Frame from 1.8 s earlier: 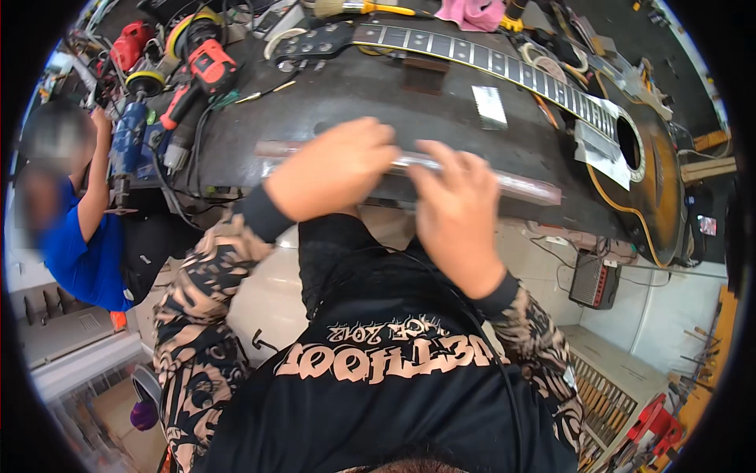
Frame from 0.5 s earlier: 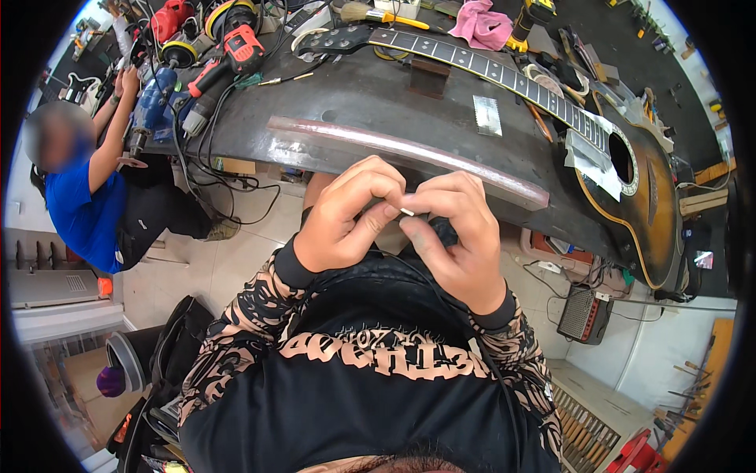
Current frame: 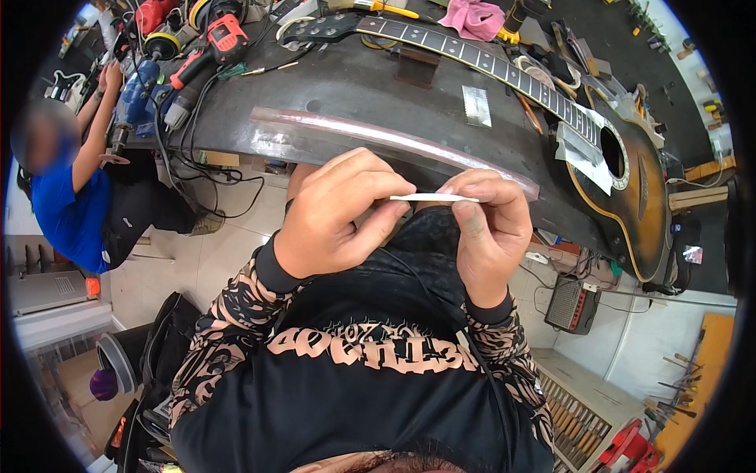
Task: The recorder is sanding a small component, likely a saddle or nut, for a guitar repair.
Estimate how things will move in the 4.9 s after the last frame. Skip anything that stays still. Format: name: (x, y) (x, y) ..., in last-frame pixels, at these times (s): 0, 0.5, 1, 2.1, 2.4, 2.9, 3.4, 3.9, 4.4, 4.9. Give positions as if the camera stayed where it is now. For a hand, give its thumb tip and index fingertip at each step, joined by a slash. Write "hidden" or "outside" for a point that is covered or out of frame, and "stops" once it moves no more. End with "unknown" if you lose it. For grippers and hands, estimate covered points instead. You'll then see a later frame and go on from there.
small white guitar saddle: (433, 197) (435, 206) (434, 204) (455, 213) (454, 206) (416, 198) (406, 204) (423, 212) (439, 204) (433, 201)
left hand: (397, 202)/(409, 187) (385, 197)/(397, 187) (387, 195)/(394, 183) (409, 213)/(416, 205) (422, 234)/(427, 226) (424, 234)/(422, 226) (400, 214)/(402, 196) (406, 214)/(412, 198) (399, 199)/(406, 188) (399, 199)/(406, 178)
right hand: (449, 206)/(461, 194) (447, 218)/(468, 203) (453, 217)/(472, 207) (451, 219)/(492, 206) (438, 222)/(488, 186) (424, 217)/(429, 200) (427, 219)/(426, 204) (427, 221)/(429, 205) (446, 214)/(465, 197) (450, 216)/(466, 203)

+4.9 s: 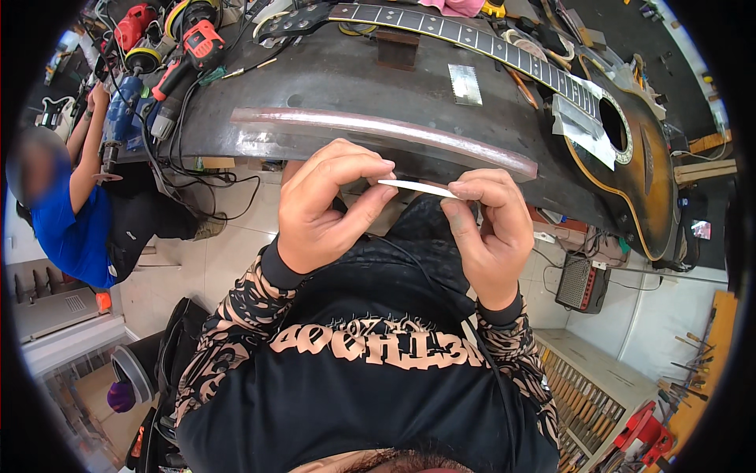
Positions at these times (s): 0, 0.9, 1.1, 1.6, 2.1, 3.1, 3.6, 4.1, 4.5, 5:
small white guitar saddle: (418, 187) (432, 185) (434, 184) (441, 191) (510, 156) (430, 141) (370, 131) (305, 125) (256, 123) (359, 179)
left hand: (384, 187)/(386, 165) (398, 184)/(403, 159) (399, 184)/(405, 159) (437, 201)/(440, 178) (486, 158)/(501, 148) (399, 147)/(409, 136) (306, 137)/(317, 119) (376, 146)/(385, 135) (236, 139)/(241, 130) (344, 182)/(356, 179)
right hand: (440, 201)/(454, 187) (445, 199)/(474, 171) (447, 200)/(476, 171) (450, 201)/(463, 191) (511, 186)/(514, 177) (452, 175)/(442, 148) (355, 153)/(350, 127) (430, 168)/(418, 141) (266, 147)/(271, 115) (388, 155)/(390, 134)

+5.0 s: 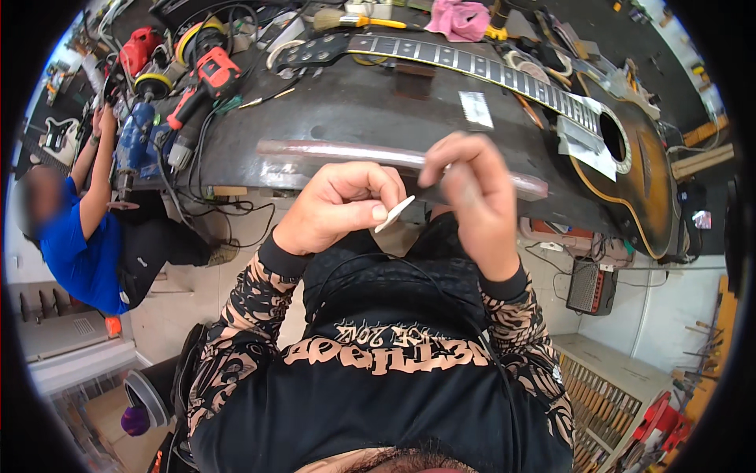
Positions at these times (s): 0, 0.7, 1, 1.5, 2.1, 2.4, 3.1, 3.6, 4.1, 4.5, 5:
small white guitar saddle: (395, 213) (482, 200) (533, 191) (645, 169) (645, 161) (636, 164) (635, 163) (639, 165) stops
left hand: (381, 216)/(391, 212) (468, 227)/(480, 218) (477, 244)/(481, 240) (452, 236)/(463, 230) (441, 238)/(458, 232) (437, 239)/(448, 235) (442, 235)/(452, 232) (445, 237)/(457, 233) (443, 250)/(462, 241) (442, 257)/(464, 247) (442, 257)/(464, 248)
right hand: (422, 191)/(423, 171) (489, 189)/(490, 191) (540, 191)/(541, 185) (649, 179)/(649, 172) (647, 179)/(645, 161) (639, 185)/(638, 165) (647, 179)/(637, 162) (648, 175)/(641, 167) (648, 177)/(642, 166) (650, 175)/(645, 162) (649, 184)/(646, 180)

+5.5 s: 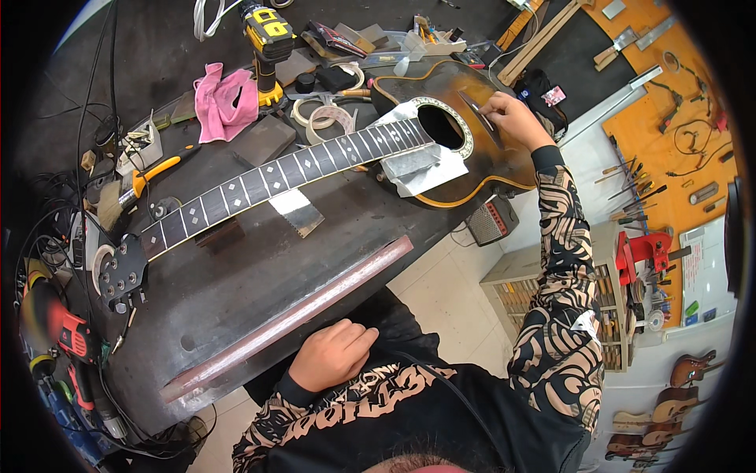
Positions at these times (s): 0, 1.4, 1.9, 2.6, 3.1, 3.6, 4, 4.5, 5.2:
small white guitar saddle: (483, 118) hidden (367, 294) (403, 312) (418, 287) (434, 260) (404, 291) (362, 285) (363, 267)
left hand: (367, 347)/(373, 334) (376, 331)/(385, 317) (375, 302)/(380, 300) (393, 322)/(393, 318) (414, 294)/(415, 284) (426, 274)/(426, 263) (405, 299)/(399, 276) (353, 303)/(357, 290) (346, 289)/(355, 273)
right hand: (488, 114)/(483, 112) (444, 226)/(444, 224) (380, 294)/(375, 298) (415, 299)/(417, 294) (442, 271)/(452, 256) (441, 251)/(446, 241) (405, 289)/(399, 267) (369, 291)/(370, 276) (387, 274)/(377, 262)

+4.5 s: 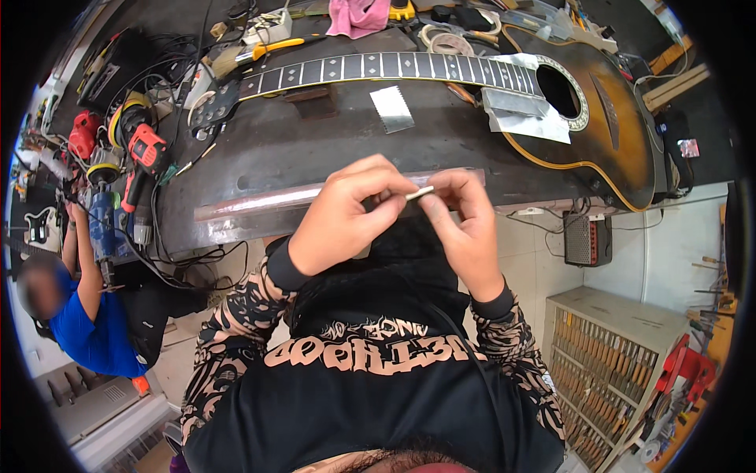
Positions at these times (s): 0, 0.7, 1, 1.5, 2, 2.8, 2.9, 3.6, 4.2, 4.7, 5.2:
small white guitar saddle: (418, 193) (430, 181) (345, 194) (230, 217) (240, 175) (284, 171) (290, 163) (378, 172) (440, 183) (377, 187) hidden
long sanding beam with reddish sandpaper: (331, 199) (331, 199) (331, 199) (343, 215) (350, 186) (344, 195) (343, 193) (347, 192) (337, 196) stops
left hand: (401, 204)/(411, 194) (404, 193)/(418, 180) (396, 188)/(403, 177) (229, 227)/(226, 219) (234, 188)/(233, 183) (270, 183)/(273, 177) (278, 175)/(280, 169) (412, 192)/(421, 182) (418, 194)/(423, 182) (351, 199)/(354, 188) (324, 206)/(329, 193)
right hand: (423, 202)/(430, 189) (451, 203)/(445, 184) (465, 198)/(465, 166) (473, 224)/(474, 200) (475, 196)/(467, 169) (466, 196)/(465, 174) (467, 197)/(465, 178) (466, 201)/(466, 162) (463, 208)/(453, 186) (403, 212)/(386, 191) (390, 205)/(384, 168)

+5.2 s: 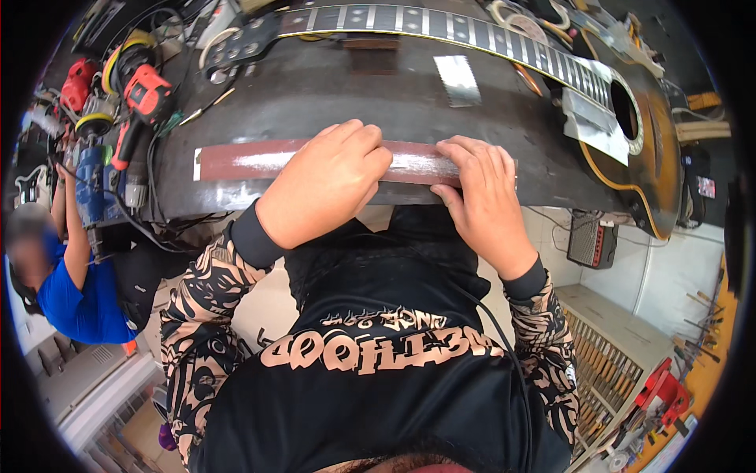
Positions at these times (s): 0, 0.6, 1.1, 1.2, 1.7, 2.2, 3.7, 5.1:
small white guitar saddle: hidden hidden (451, 175) (419, 175) (477, 177) (525, 180) (318, 173) hidden
long sanding beam with reddish sandpaper: (358, 160) (392, 174) (409, 172) (415, 171) stops
left hand: (365, 178)/(377, 164) (472, 192)/(487, 180) (418, 186)/(427, 175) (389, 184)/(397, 171) (341, 188)/(346, 174) (497, 185)/(510, 177) (297, 188)/(309, 166) (331, 178)/(349, 160)
right hand: (440, 186)/(445, 146) (514, 207)/(518, 182) (471, 208)/(465, 182) (443, 207)/(435, 180) (392, 202)/(388, 184) (535, 206)/(538, 189) (341, 202)/(345, 189) (366, 214)/(363, 180)

